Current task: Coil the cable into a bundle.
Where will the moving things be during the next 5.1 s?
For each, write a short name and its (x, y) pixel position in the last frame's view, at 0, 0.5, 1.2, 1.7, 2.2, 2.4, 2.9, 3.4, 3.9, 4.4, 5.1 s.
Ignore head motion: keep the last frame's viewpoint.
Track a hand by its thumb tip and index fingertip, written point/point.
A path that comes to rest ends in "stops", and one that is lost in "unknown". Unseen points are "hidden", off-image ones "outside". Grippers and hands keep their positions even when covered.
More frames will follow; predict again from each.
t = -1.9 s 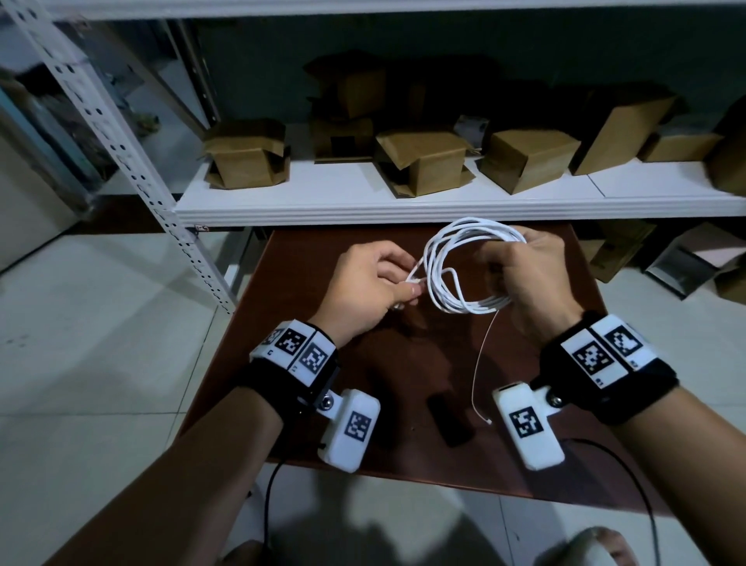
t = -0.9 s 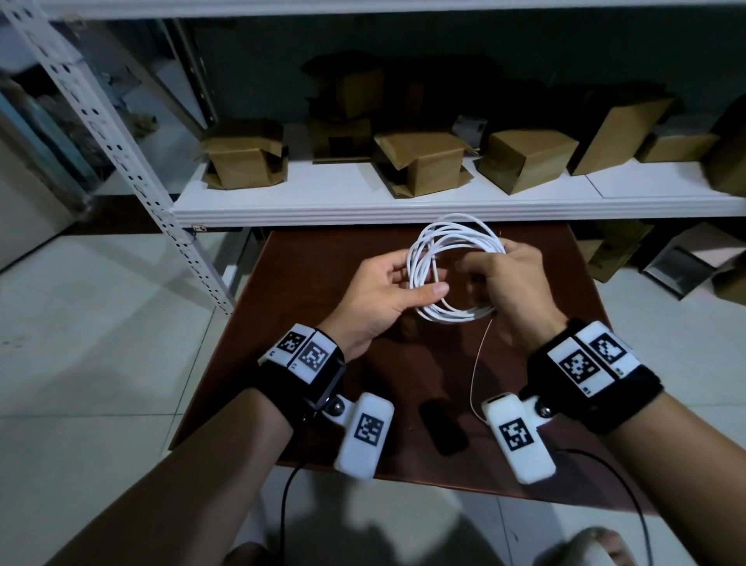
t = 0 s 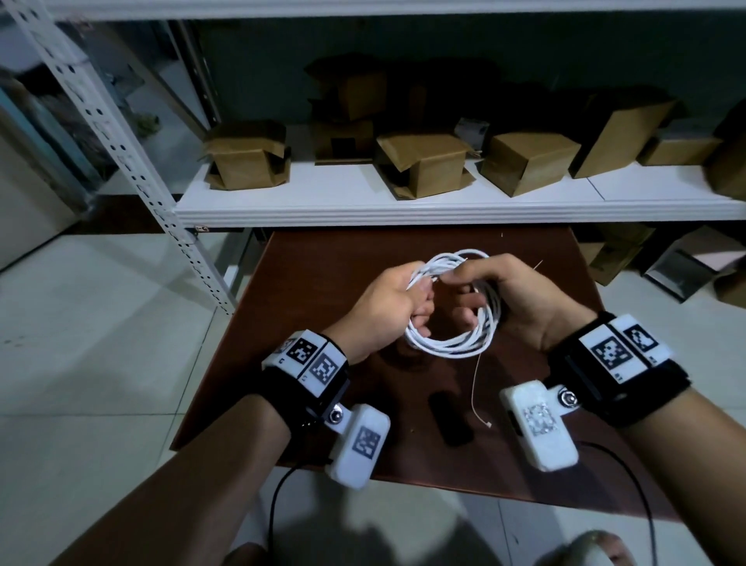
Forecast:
white coiled cable: (452, 303) (449, 306) (458, 288) (464, 291) (444, 301) (447, 296) (445, 305) (442, 314) (437, 294) (435, 292) (432, 313)
left hand: (434, 278)/(437, 294) (439, 286)/(436, 283) (401, 262)/(410, 266) (406, 274)/(410, 278) (447, 272)/(436, 291) (441, 274)/(436, 287) (440, 275)/(434, 292) (435, 284)/(431, 300) (417, 267)/(416, 289) (412, 270)/(419, 286) (415, 281)/(414, 299)
right hand: (443, 284)/(457, 292) (442, 258)/(446, 280) (477, 225)/(482, 257) (479, 224)/(480, 243) (451, 245)/(458, 272) (459, 241)/(459, 266) (460, 244)/(457, 267) (449, 258)/(452, 286) (472, 243)/(451, 265) (463, 248)/(439, 276) (415, 310)/(413, 300)

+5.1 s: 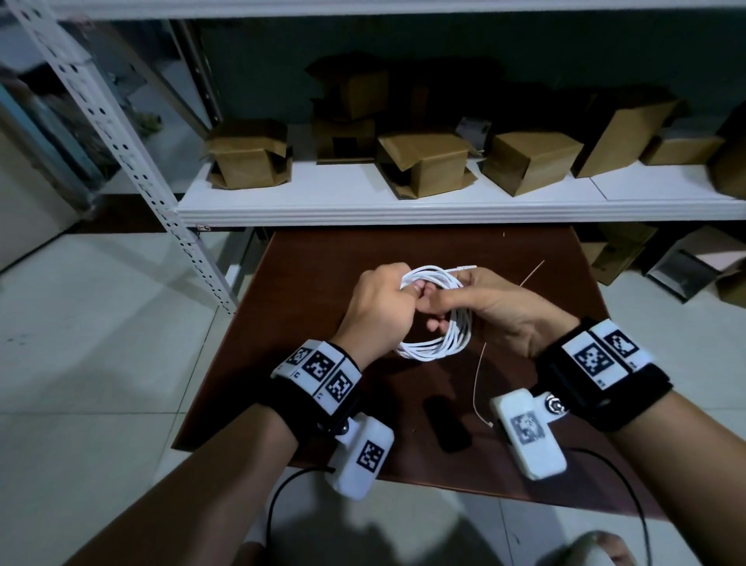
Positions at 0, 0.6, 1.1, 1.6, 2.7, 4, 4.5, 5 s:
white coiled cable: (434, 313) (430, 329) (431, 301) (428, 302) (428, 286) (425, 305) (425, 307) (423, 311)
left hand: (417, 281)/(416, 298) (434, 297)/(426, 312) (416, 247)/(418, 268) (419, 253)/(404, 278) (410, 234)/(399, 268) (413, 245)/(418, 270) (406, 256)/(413, 275) (399, 280)/(419, 272)
right hand: (417, 310)/(415, 299) (436, 308)/(429, 303) (431, 267)/(423, 265) (434, 283)/(425, 272) (455, 228)/(448, 245) (432, 251)/(429, 276) (442, 242)/(425, 280) (437, 254)/(450, 278)

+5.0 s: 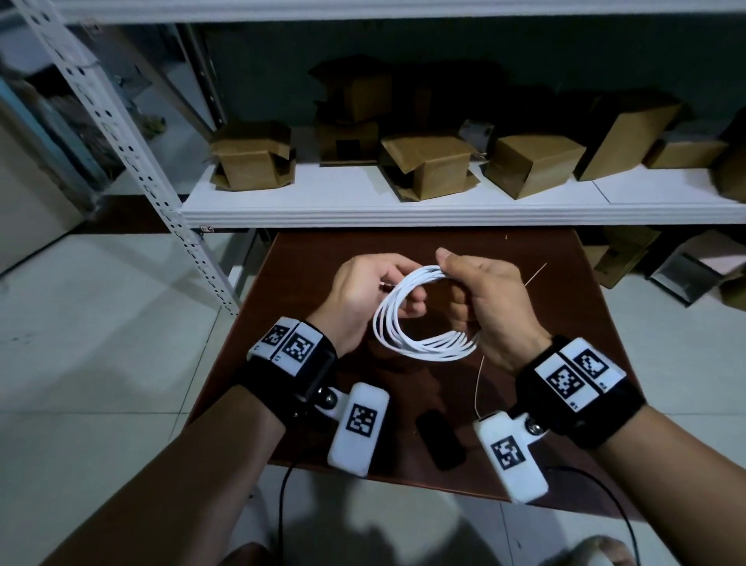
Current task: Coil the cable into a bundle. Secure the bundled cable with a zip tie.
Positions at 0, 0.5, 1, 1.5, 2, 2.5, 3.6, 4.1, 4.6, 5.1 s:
white coiled cable: (425, 314) (428, 320) (429, 326) (420, 326) (418, 322) (414, 318) (409, 286) (426, 297) (425, 299) (422, 294)
white zip tie: (488, 343) (488, 343) (488, 343) (488, 343) (486, 340) (487, 347) (422, 294) (430, 284) (425, 283) (423, 282)
left hand: (401, 283)/(422, 275) (435, 272)/(432, 298) (433, 274)/(413, 311) (424, 273)/(404, 312) (421, 272)/(402, 306) (418, 270)/(400, 304) (395, 236)/(396, 279) (407, 255)/(412, 251) (415, 253)/(409, 284) (416, 254)/(414, 286)
right hand: (439, 257)/(452, 281) (435, 259)/(451, 291) (450, 264)/(436, 300) (461, 296)/(448, 309) (467, 373)/(478, 371) (460, 389)/(456, 393) (433, 300)/(430, 301) (430, 284)/(451, 279) (424, 281)/(454, 277) (425, 282)/(447, 275)

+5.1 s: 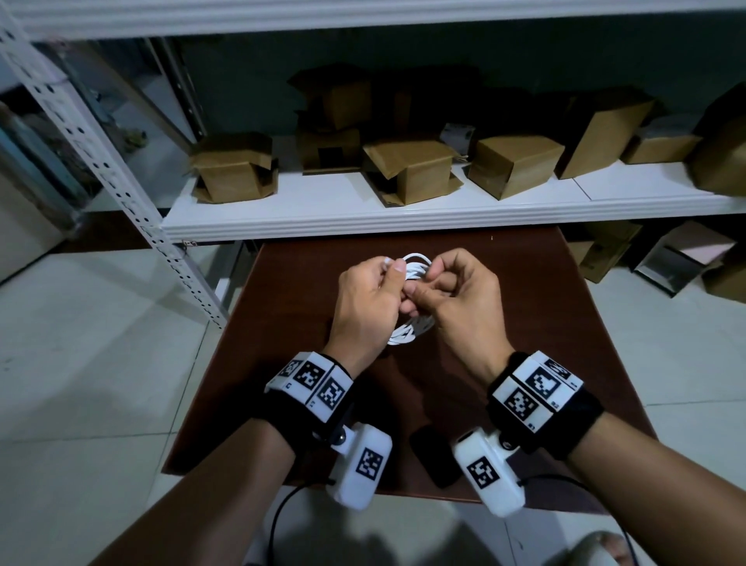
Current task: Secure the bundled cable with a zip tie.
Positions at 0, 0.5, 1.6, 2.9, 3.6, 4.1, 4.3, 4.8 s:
white coiled cable: (408, 300) (398, 304) (316, 265) (393, 323) (403, 334) stops
white zip tie: (407, 289) (402, 292) (361, 264) (441, 363) (448, 368) (447, 371) stops
left hand: (400, 260)/(399, 293) (388, 257)/(388, 294) (272, 219)/(284, 248) (385, 264)/(382, 302) (398, 260)/(411, 300) (396, 262)/(403, 310) stops
right hand: (411, 288)/(432, 280) (412, 295)/(429, 287) (461, 289)/(474, 287) (414, 285)/(408, 281) (417, 271)/(413, 290) (413, 272)/(411, 295) stops

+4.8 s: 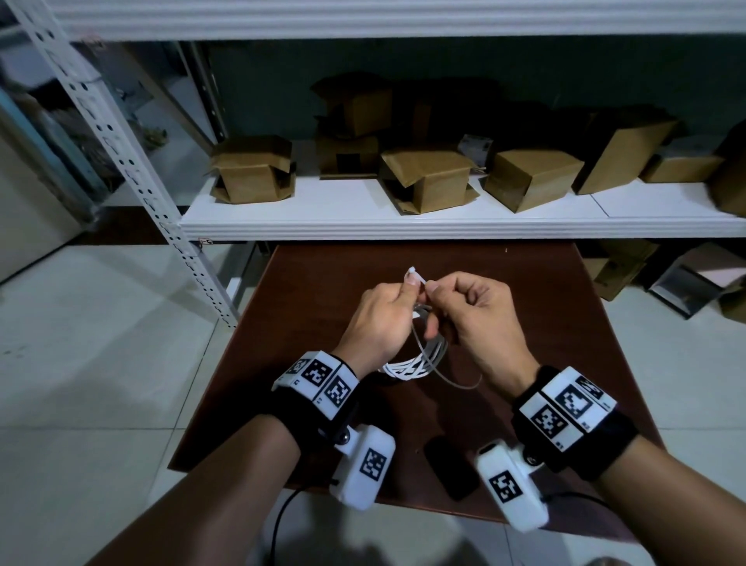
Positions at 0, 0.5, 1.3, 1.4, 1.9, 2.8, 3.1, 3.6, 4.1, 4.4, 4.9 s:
white zip tie: (462, 386) (460, 386) (460, 389) (460, 389) (460, 388) (453, 409) (452, 410) (454, 412) (465, 416) (468, 414) (471, 404)
left hand: (412, 267)/(420, 314) (415, 269)/(423, 312) (418, 291)/(418, 324) (415, 290)/(416, 323) (411, 292)/(418, 317) (418, 309)/(441, 339) (417, 317)/(439, 340) (418, 319)/(440, 338) (416, 317)/(447, 310) (413, 298)/(422, 324) (414, 273)/(420, 304)
right hand: (430, 282)/(429, 307) (430, 283)/(428, 306) (434, 277)/(428, 301) (433, 277)/(428, 301) (430, 281)/(424, 304) (432, 288)/(419, 285) (430, 286)/(421, 287) (429, 293)/(419, 284) (428, 291)/(420, 289) (426, 285)/(425, 277) (434, 291)/(430, 275)

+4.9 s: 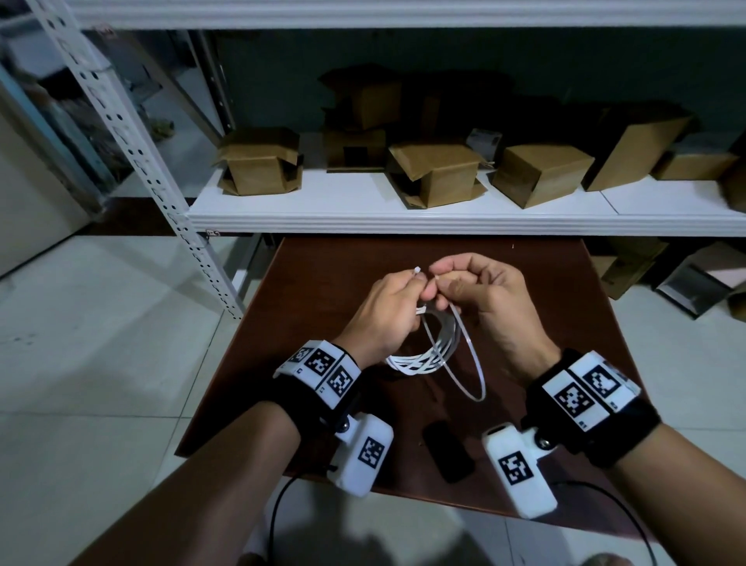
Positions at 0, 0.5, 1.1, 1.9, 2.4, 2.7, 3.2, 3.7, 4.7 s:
white coiled cable: (423, 341) (428, 337) (425, 339) (423, 346) (425, 341) (426, 343) (424, 348) (424, 351) (426, 356)
white zip tie: (476, 397) (477, 399) (481, 398) (476, 407) (486, 403) (491, 402) (478, 419) (469, 429) (419, 446)
left hand: (421, 266)/(426, 297) (423, 265)/(432, 297) (422, 271)/(429, 302) (435, 298)/(442, 321) (424, 278)/(441, 295) (426, 275)/(447, 260) (437, 298)/(424, 323) (461, 312)/(465, 320) (454, 325)/(443, 344)
right hand: (441, 284)/(437, 268) (439, 285)/(437, 283) (438, 289)/(434, 287) (432, 288)/(436, 287) (436, 298)/(436, 292) (437, 296)/(436, 293) (439, 303)/(446, 306) (442, 299)/(441, 295) (460, 270)/(459, 275)

